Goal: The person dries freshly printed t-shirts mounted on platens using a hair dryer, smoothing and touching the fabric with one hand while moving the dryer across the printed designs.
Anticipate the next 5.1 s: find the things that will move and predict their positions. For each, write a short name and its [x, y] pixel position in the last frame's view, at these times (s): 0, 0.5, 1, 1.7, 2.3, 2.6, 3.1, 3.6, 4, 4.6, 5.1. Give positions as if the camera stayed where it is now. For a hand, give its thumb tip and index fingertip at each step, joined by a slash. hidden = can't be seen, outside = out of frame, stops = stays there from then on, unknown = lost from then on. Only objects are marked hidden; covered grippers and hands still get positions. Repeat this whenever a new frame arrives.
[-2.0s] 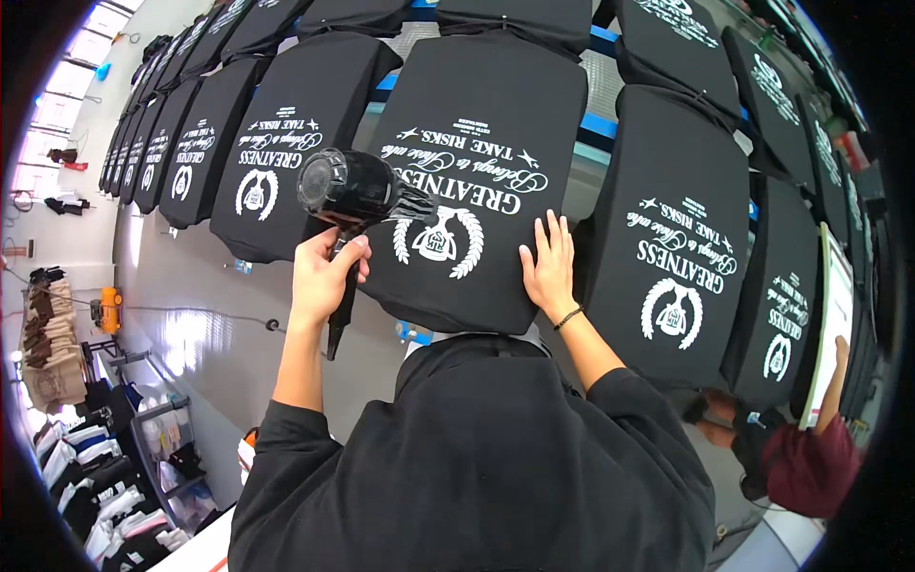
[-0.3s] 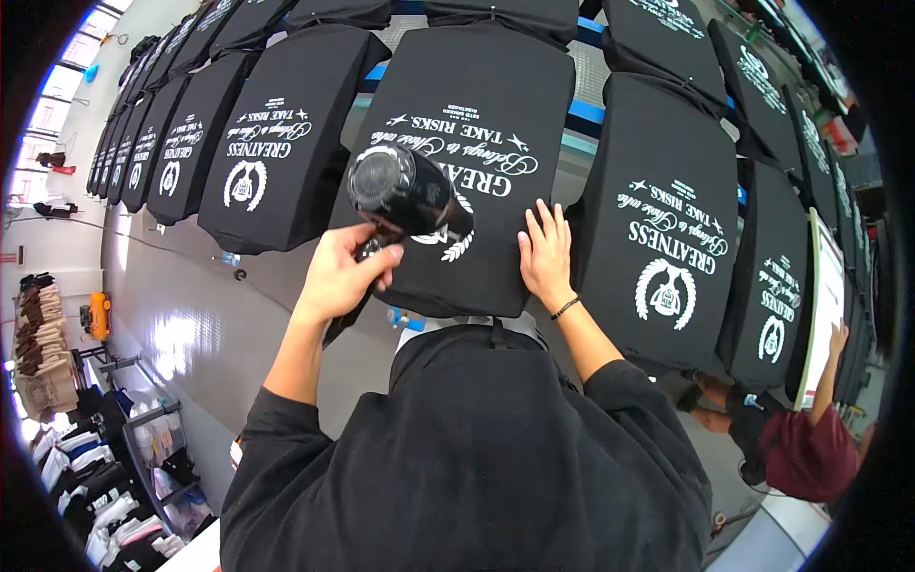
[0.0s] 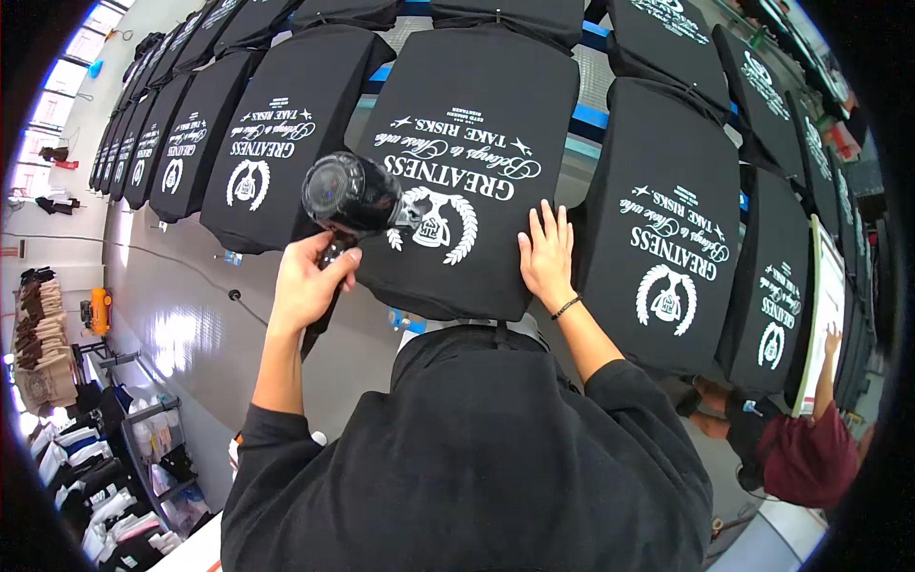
black hair dryer: [353, 200] [350, 208] [394, 165] [315, 194] [313, 133] [417, 126] [420, 125] [361, 118] [351, 124] [464, 98] [323, 105]
left hand: [360, 255]/[358, 259] [352, 261]/[347, 270] [396, 221]/[393, 224] [323, 243]/[321, 252] [327, 176]/[327, 185] [405, 179]/[403, 187] [428, 177]/[422, 183] [375, 161]/[371, 170] [355, 168]/[355, 176] [447, 148]/[445, 154] [330, 147]/[332, 153]

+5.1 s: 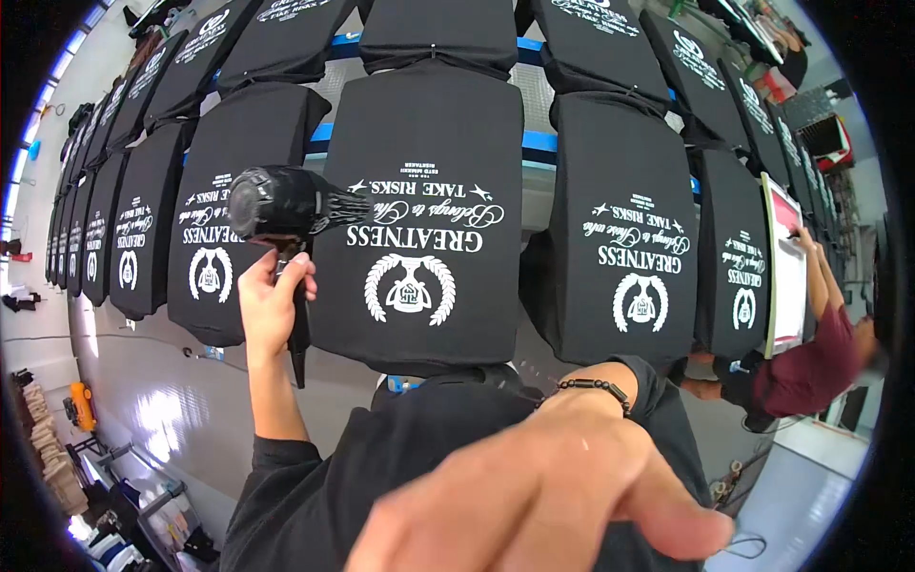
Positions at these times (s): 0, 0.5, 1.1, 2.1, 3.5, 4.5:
black hair dryer: [286, 207] [268, 201] [458, 173] [452, 152] [362, 131] [306, 161]
left hand: [305, 254]/[307, 258] [284, 246]/[288, 250] [454, 227]/[450, 230] [450, 211]/[445, 214] [375, 177]/[374, 190] [323, 208]/[323, 220]

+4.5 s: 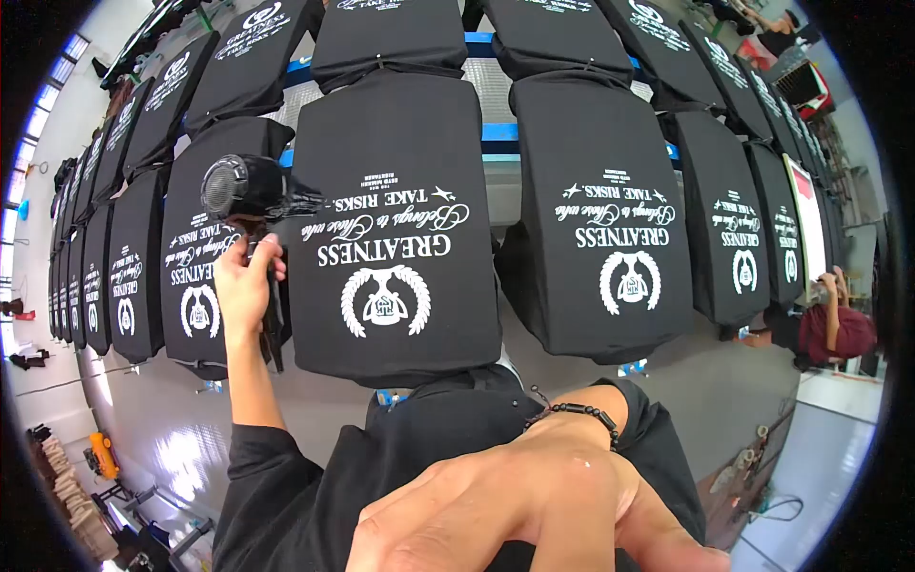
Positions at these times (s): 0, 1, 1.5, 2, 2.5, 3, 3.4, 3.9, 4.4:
black hair dryer: [252, 193] [418, 200] [516, 236] [628, 167] [692, 170] [697, 171] [655, 162] [709, 162] [704, 157]
left hand: [274, 236]/[277, 247] [428, 256]/[427, 272] [525, 290]/[521, 303] [635, 213]/[627, 223] [697, 209]/[690, 217] [702, 208]/[697, 217] [663, 202]/[658, 215] [712, 201]/[706, 208] [707, 195]/[701, 202]

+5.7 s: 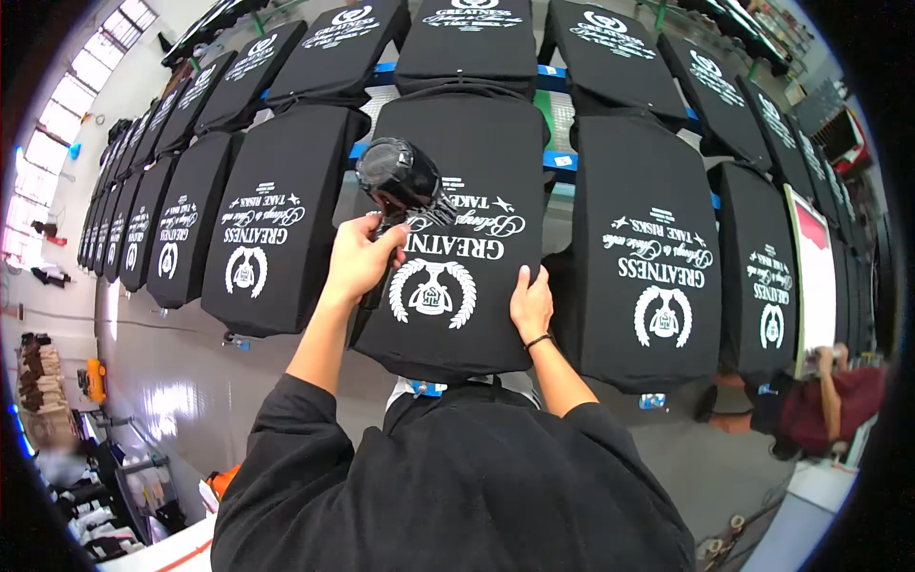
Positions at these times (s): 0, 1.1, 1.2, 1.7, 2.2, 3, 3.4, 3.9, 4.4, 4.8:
black hair dryer: [400, 180] [303, 187] [311, 171] [442, 135] [369, 194] [424, 213] [396, 215] [337, 247] [336, 261] [335, 272]
left hand: [407, 228]/[404, 238] [319, 224]/[321, 238] [322, 208]/[324, 222] [441, 177]/[437, 189] [378, 239]/[376, 248] [428, 263]/[424, 271] [404, 266]/[402, 273] [350, 293]/[351, 298] unknown
right hand: [525, 268]/[540, 265] [519, 286]/[540, 277] [518, 285]/[540, 277] [519, 284]/[541, 278] [520, 288]/[548, 273] [522, 294]/[543, 277] [520, 295]/[537, 278] [512, 296]/[527, 277] unknown

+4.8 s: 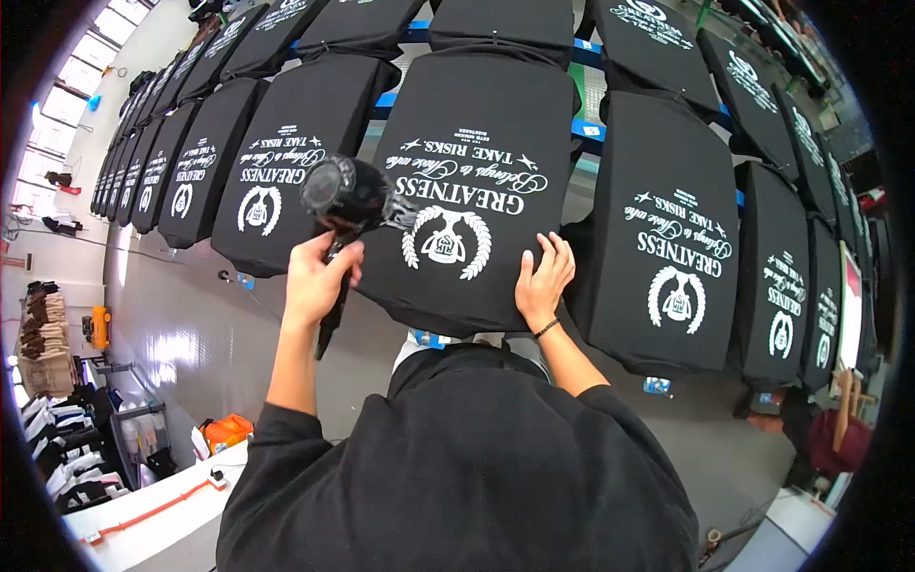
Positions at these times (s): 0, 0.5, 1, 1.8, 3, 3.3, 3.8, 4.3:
black hair dryer: [350, 199] [418, 233] [424, 231] [379, 223] [349, 233] [344, 191] [428, 185] [325, 228]
left hand: [362, 247]/[361, 255] [411, 287]/[406, 292] [413, 283]/[408, 288] [377, 273]/[377, 276] [351, 284]/[348, 287] [350, 240]/[349, 247] [419, 237]/[417, 244] [331, 277]/[332, 283]
right hand: [528, 254]/[543, 238] [557, 273]/[561, 260] [545, 267]/[549, 253] [535, 270]/[540, 255] [498, 280]/[502, 254] [474, 294]/[479, 260] [482, 290]/[494, 255] [477, 289]/[483, 258]

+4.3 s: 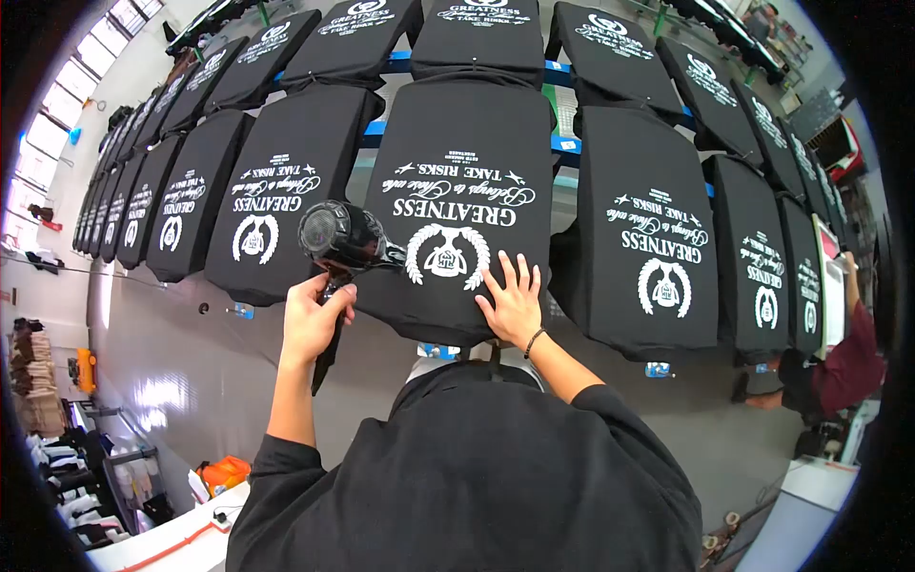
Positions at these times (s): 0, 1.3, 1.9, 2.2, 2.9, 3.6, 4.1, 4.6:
black hair dryer: [345, 240] [749, 234] [807, 276] [795, 274] [765, 205] [711, 165] [715, 154] [752, 180]
left hand: [353, 287]/[353, 294] [673, 333]/[685, 276] [539, 423]/[527, 444] [616, 411]/[609, 403] [604, 278]/[587, 276] stops
right hand: [482, 297]/[485, 267] [726, 253]/[719, 249] [797, 292]/[790, 299] [798, 291]/[780, 301] [776, 213]/[760, 237] [723, 175]/[713, 204] [726, 161]/[716, 191] [761, 188]/[749, 214]

